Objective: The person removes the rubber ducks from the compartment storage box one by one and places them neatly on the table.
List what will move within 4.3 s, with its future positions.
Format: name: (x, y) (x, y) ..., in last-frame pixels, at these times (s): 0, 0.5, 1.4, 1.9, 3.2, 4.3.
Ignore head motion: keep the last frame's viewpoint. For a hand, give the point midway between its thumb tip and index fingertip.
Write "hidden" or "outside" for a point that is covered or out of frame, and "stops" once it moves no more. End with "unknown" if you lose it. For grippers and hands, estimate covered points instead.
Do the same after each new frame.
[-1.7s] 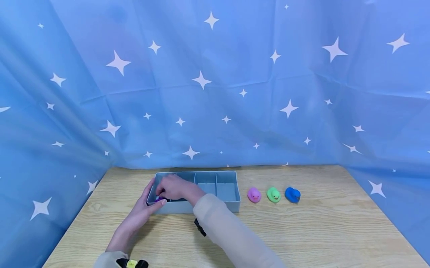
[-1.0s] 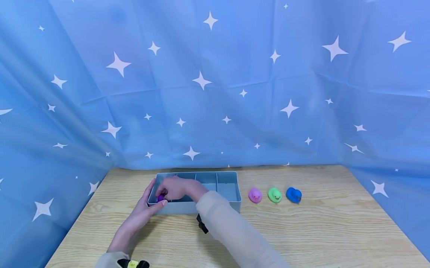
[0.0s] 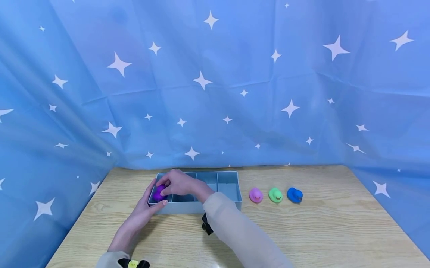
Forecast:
purple rubber duck: (160, 193) (163, 185) (212, 176) (246, 177) (313, 188) (317, 195)
right hand: (163, 192) (166, 184) (214, 177) (249, 178) (318, 188) (323, 197)

